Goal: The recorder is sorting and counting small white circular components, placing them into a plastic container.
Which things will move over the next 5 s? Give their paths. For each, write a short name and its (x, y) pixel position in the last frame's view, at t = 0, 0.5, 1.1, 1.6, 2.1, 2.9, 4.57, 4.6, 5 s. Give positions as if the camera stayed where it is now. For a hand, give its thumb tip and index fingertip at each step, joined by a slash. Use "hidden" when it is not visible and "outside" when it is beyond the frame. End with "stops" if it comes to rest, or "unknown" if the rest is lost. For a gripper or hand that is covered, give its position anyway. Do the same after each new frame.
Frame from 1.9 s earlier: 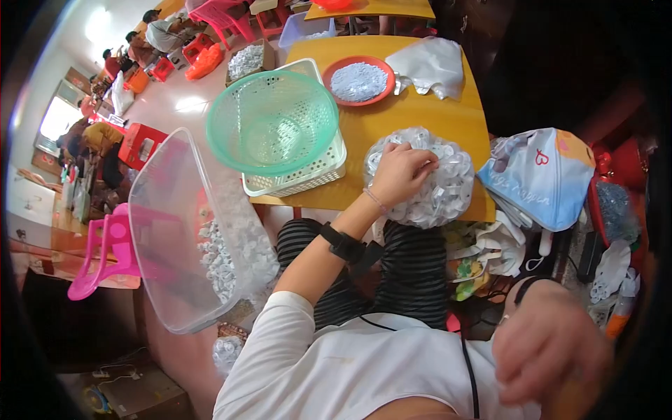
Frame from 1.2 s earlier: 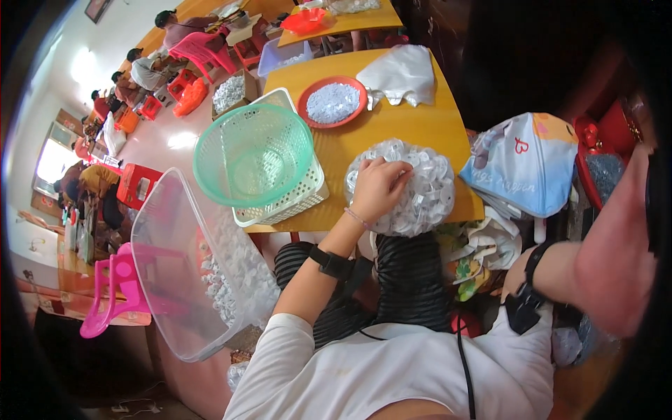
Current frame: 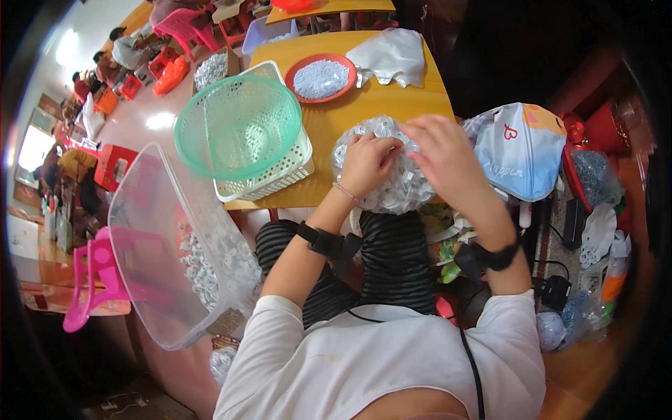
left hand: (396, 153)/(397, 150) (403, 154)/(401, 149) (405, 154)/(403, 147) (404, 155)/(405, 151) (404, 156)/(404, 151) (393, 147)/(397, 138) (379, 133)/(372, 138) (379, 133)/(371, 140) (386, 132)/(371, 143)
right hand: (415, 154)/(408, 126) (410, 147)/(417, 147) (415, 140)/(423, 145) (418, 152)/(419, 147) (412, 151)/(418, 142) (416, 149)/(414, 138) (417, 137)/(418, 146) (417, 136)/(419, 146) (412, 150)/(419, 158)

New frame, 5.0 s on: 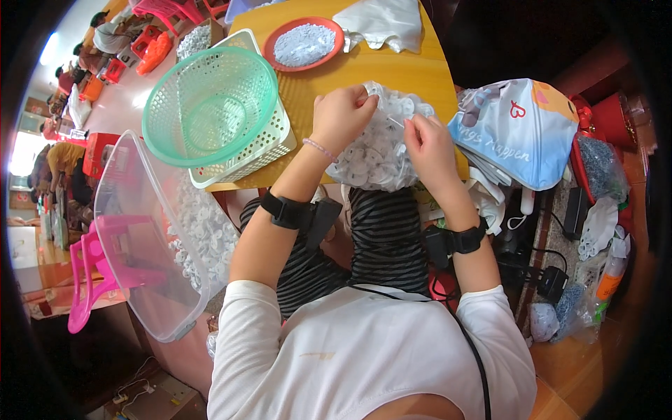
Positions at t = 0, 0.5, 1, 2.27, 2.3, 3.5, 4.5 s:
left hand: (376, 101)/(360, 113) (364, 97)/(349, 104) (356, 108)/(350, 105) (354, 107)/(353, 102) (353, 108)/(352, 104) (348, 103)/(340, 106) (344, 107)/(339, 105)
right hand: (406, 122)/(414, 132) (408, 132)/(418, 141) (413, 128)/(417, 130) (405, 121)/(410, 118) (405, 121)/(410, 118) (393, 115)/(389, 102) (382, 118)/(387, 116)

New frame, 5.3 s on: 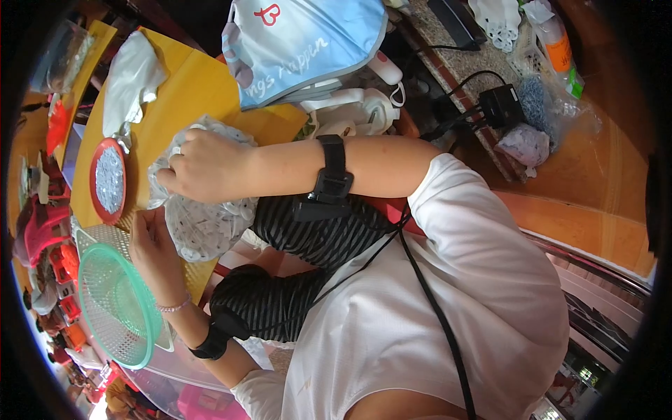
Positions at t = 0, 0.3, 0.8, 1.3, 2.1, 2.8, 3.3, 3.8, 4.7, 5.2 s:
clear plastic bag of white circular parts: (205, 189) (204, 190) (202, 190) (203, 190) (201, 190) (205, 194) (200, 197) (198, 203) stops
left hand: (158, 212)/(156, 219) (154, 208)/(155, 216) (164, 218)/(161, 220) (158, 220)/(154, 210) (157, 213)/(153, 215) (163, 214)/(159, 216) (167, 204)/(165, 204) (161, 210)/(156, 213) (167, 215)/(162, 212) (178, 203)/(194, 198)
right hand: (184, 183)/(179, 174) (178, 195)/(170, 189) (184, 192)/(183, 182) (183, 189)/(177, 175) (178, 192)/(173, 182) (192, 176)/(194, 170) (188, 165)/(182, 162) (194, 180)/(184, 172) (194, 182)/(200, 173) (188, 186)/(191, 186)

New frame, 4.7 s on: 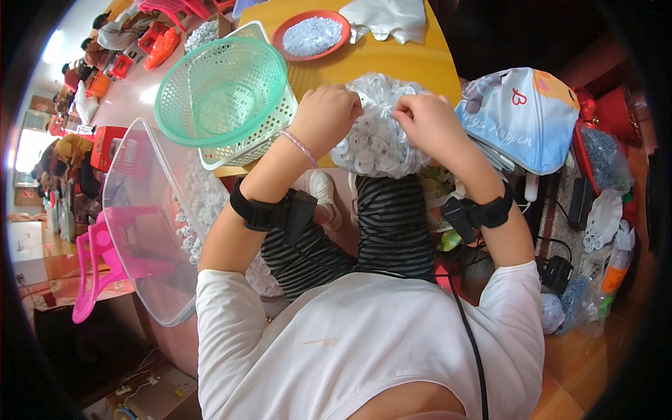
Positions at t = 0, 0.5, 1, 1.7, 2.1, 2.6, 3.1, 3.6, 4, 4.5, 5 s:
left hand: (358, 104)/(355, 98) (382, 109)/(383, 120) (378, 96)/(381, 97) (379, 86)/(376, 85) (383, 86)/(384, 86) (388, 89)/(390, 89) (391, 91)/(391, 93) (385, 86)/(389, 89) (386, 84)/(386, 87) (379, 88)/(383, 89) (382, 87)/(380, 92)
right hand: (398, 114)/(403, 115) (394, 110)/(389, 113) (397, 96)/(394, 97) (389, 87)/(393, 87) (393, 86)/(396, 86) (398, 87)/(398, 86) (397, 96)/(404, 86) (392, 92)/(394, 87) (388, 96)/(391, 89) (388, 97)/(394, 95) (388, 97)/(390, 95)

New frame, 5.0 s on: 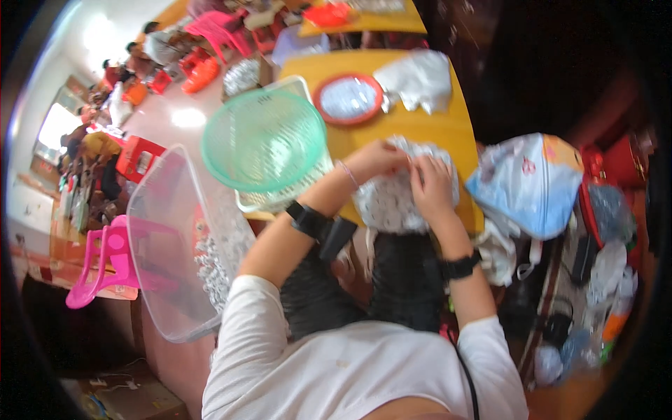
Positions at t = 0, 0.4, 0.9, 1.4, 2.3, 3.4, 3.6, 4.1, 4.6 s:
left hand: (408, 158)/(405, 162) (409, 161)/(408, 162) (414, 167)/(409, 159) (419, 178)/(419, 172) (409, 172)/(404, 166) (412, 169)/(409, 167) (410, 164)/(410, 168) (408, 168)/(408, 175) (409, 171)/(406, 177)
right hand: (412, 168)/(415, 167) (414, 166)/(417, 168) (420, 155)/(423, 155) (424, 164)/(426, 164) (417, 173)/(420, 167) (420, 180)/(419, 173) (420, 183)/(418, 179) (419, 191)/(418, 186) (420, 190)/(419, 186)

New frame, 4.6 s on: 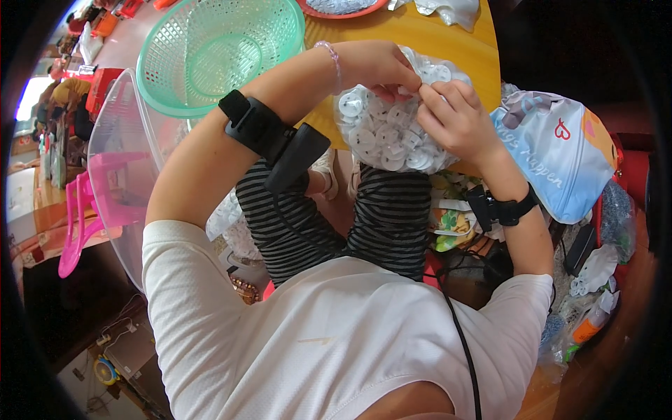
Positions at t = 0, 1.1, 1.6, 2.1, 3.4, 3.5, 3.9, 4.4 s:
left hand: (418, 87)/(411, 94) (413, 88)/(408, 95) (415, 93)/(407, 95) (407, 87)/(402, 81) (407, 95)/(404, 86) (405, 94)/(402, 83) (408, 87)/(402, 76) (407, 90)/(409, 81)
right hand: (429, 114)/(429, 109) (428, 114)/(426, 107) (431, 115)/(430, 108) (431, 114)/(430, 108) (432, 118)/(426, 104) (432, 117)/(426, 104) (434, 110)/(428, 96) (429, 97)/(434, 89)

